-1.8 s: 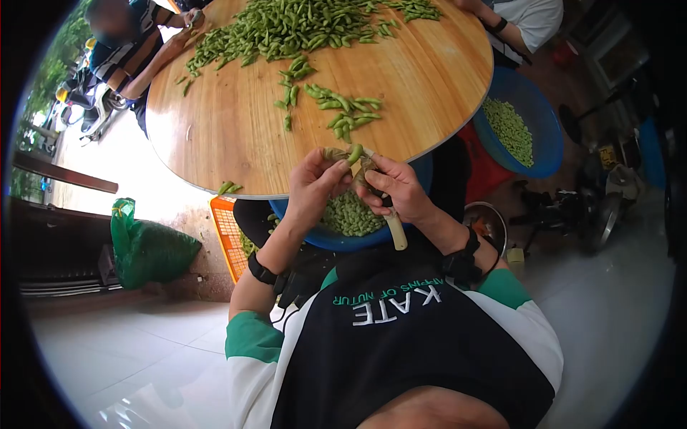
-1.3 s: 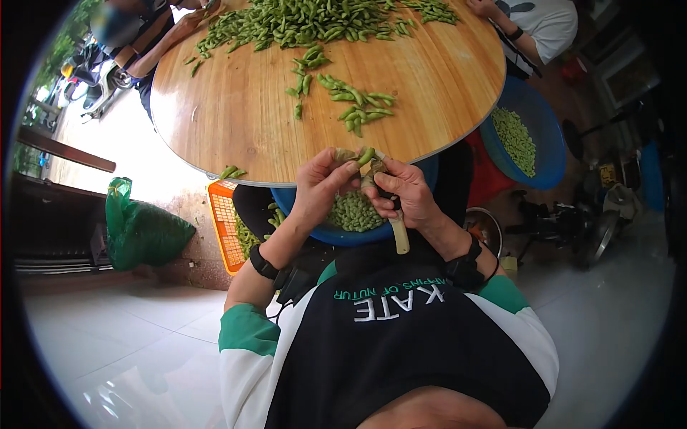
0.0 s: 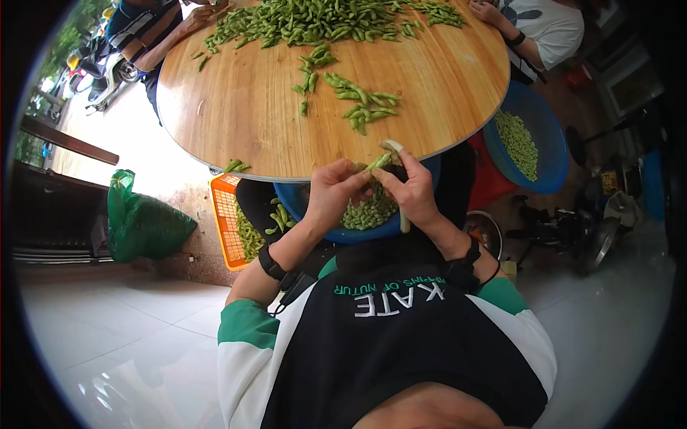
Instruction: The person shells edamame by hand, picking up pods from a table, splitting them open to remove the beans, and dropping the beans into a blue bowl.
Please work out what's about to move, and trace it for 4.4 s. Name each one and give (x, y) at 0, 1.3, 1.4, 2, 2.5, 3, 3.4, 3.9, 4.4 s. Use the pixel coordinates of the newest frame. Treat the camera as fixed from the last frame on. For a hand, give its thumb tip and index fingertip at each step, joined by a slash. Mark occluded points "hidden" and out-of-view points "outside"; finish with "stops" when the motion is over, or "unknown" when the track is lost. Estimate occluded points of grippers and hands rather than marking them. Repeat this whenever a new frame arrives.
small knife with pale handle: (404, 214) hidden hidden (396, 216) (399, 221) (407, 224) (406, 232) hidden hidden
green edamame pod: (362, 127) (362, 127) (362, 127) (355, 142) (361, 164) (367, 170) (369, 172) (372, 171) (368, 179)
left hand: (366, 172)/(367, 177) (275, 201)/(279, 190) (271, 158)/(281, 143) (343, 153)/(343, 156) (354, 165)/(356, 164) (357, 169)/(359, 171) (361, 181)/(362, 171) (362, 180)/(362, 185) (360, 192)/(356, 190)
right hand: (379, 171)/(380, 155) (381, 196)/(376, 182) (382, 194)/(377, 179) (376, 171)/(365, 155) (375, 182)/(358, 164) (384, 184)/(367, 175) (387, 183)/(373, 175) (375, 182)/(371, 165) (371, 189)/(374, 170)

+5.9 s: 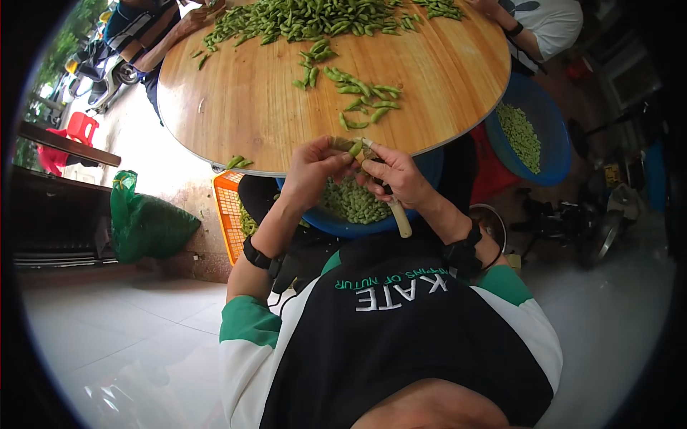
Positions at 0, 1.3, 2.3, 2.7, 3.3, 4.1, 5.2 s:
green edamame pod: (355, 149) (372, 159) hidden hidden hidden hidden hidden
left hand: (349, 155)/(351, 151) (365, 157)/(365, 161) (325, 201)/(323, 200) (328, 206)/(328, 204) (322, 194)/(323, 192) (306, 180)/(305, 175) (323, 181)/(325, 167)
right hand: (367, 162)/(357, 164) (376, 171)/(372, 155) (396, 182)/(392, 173) (397, 184)/(393, 176) (392, 183)/(387, 177) (396, 188)/(392, 178) (395, 189)/(392, 182)

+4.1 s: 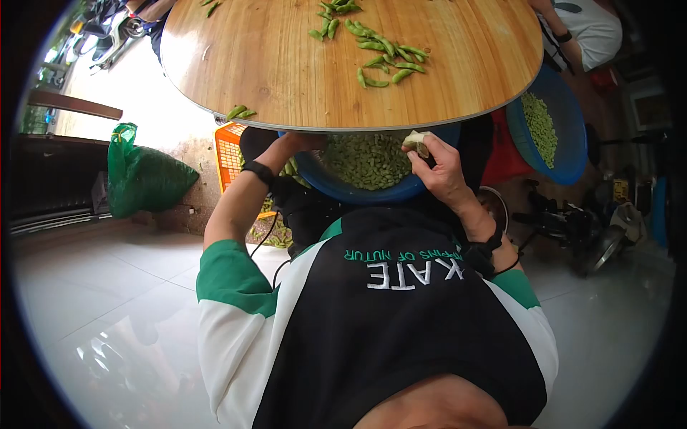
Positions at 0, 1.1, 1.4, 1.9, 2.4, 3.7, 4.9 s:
green edamame pod: (377, 84) (377, 84) (377, 84) (377, 84) (377, 84) (393, 117) (402, 119)
bunch of empty edamame husks: (291, 172) (291, 172) (291, 172) (263, 180) hidden hidden hidden
left hand: (313, 137)/(312, 132) (330, 140)/(334, 126) (312, 143)/(315, 131) (301, 204)/(307, 194) (288, 141)/(283, 141) (386, 126)/(383, 127) (392, 130)/(387, 129)
right hand: (412, 158)/(409, 146) (411, 158)/(408, 149) (407, 158)/(404, 150) (399, 165)/(397, 154) (411, 154)/(404, 144) (409, 143)/(388, 114) (412, 139)/(397, 125)

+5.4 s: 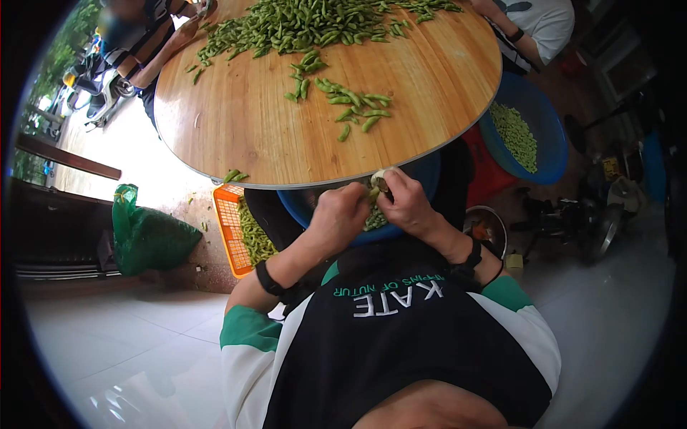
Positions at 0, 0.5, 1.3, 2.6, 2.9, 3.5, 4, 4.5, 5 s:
small knife with pale handle: hidden hidden (414, 218) (416, 222) (419, 223) (414, 232) (423, 226) stops
green edamame pod: (370, 123) (370, 123) (379, 158) (384, 165) (388, 167) (387, 172) (381, 168) (389, 171) hidden
left hand: (364, 202)/(360, 197) (359, 141)/(353, 136) (368, 159)/(372, 163) (373, 163)/(376, 167) (375, 169)/(381, 170) (377, 170)/(368, 176) (380, 175)/(371, 169) (380, 173)/(370, 177) (267, 184)/(277, 167)
right hand: (382, 195)/(381, 177) (380, 198)/(379, 180) (396, 172)/(377, 154) (396, 180)/(380, 166) (400, 181)/(384, 170) (400, 179)/(381, 167) (389, 184)/(379, 161) (387, 187)/(382, 165) (391, 186)/(385, 176)

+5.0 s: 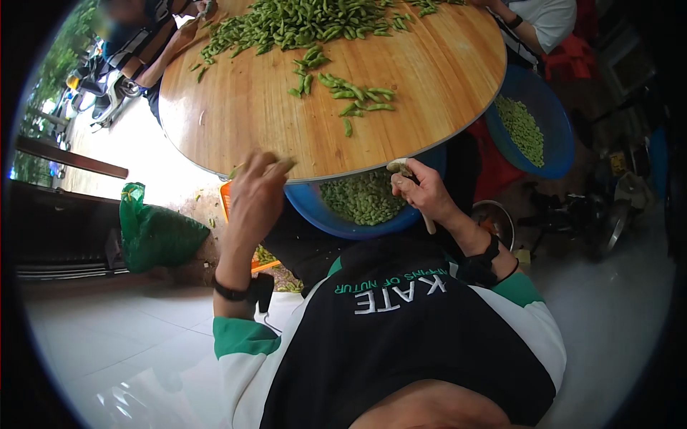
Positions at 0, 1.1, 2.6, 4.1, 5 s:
small knife with pale handle: (427, 220) (415, 217) (414, 228) (419, 217) (411, 216)
green edamame pod: (348, 127) (379, 156) (381, 162) hidden hidden
green edamame pod: (348, 109) (348, 109) (348, 109) (360, 120) (380, 152)
left hand: (271, 179)/(280, 162) (373, 156)/(376, 158) (376, 171)/(373, 161) (357, 130)/(353, 122) (372, 161)/(374, 156)
right hand: (395, 180)/(389, 169) (395, 172)/(378, 165) (398, 170)/(381, 157) (402, 168)/(388, 153) (393, 168)/(375, 156)

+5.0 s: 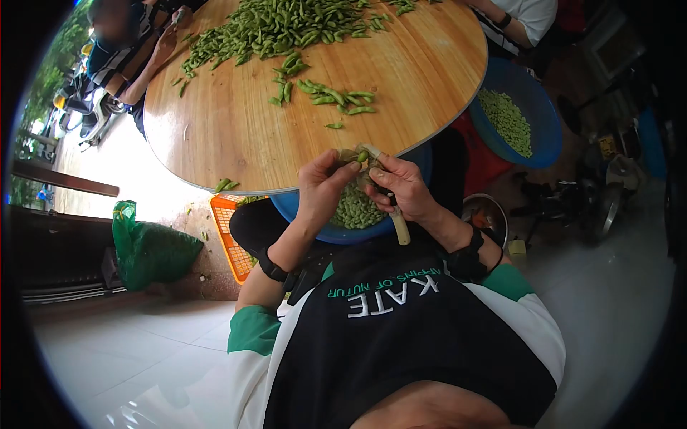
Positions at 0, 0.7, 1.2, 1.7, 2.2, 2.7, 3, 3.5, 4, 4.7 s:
small knife with pale handle: (397, 219) (401, 213) (403, 209) (400, 212) (402, 221) (397, 226) (398, 216) (401, 212) (404, 215) (417, 214)
small green edamame pod: (334, 125) (334, 125) (334, 127) (369, 143) (362, 162) (356, 165) (356, 169) (359, 171) (369, 171) hidden
left hand: (355, 166)/(356, 161) (355, 172)/(357, 173) (329, 137)/(327, 128) (360, 150)/(359, 149) (356, 162)/(358, 159) (356, 165)/(357, 162) (352, 169)/(354, 168) (354, 175)/(357, 177) (362, 181)/(362, 185) (341, 131)/(348, 119)
right hand: (376, 172)/(358, 161) (373, 181)/(367, 156) (385, 159)/(373, 152) (381, 161)/(367, 153) (367, 179)/(356, 162) (368, 176)/(358, 156) (374, 179)/(356, 167) (373, 181)/(359, 168) (369, 178)/(368, 180) (384, 171)/(381, 173)

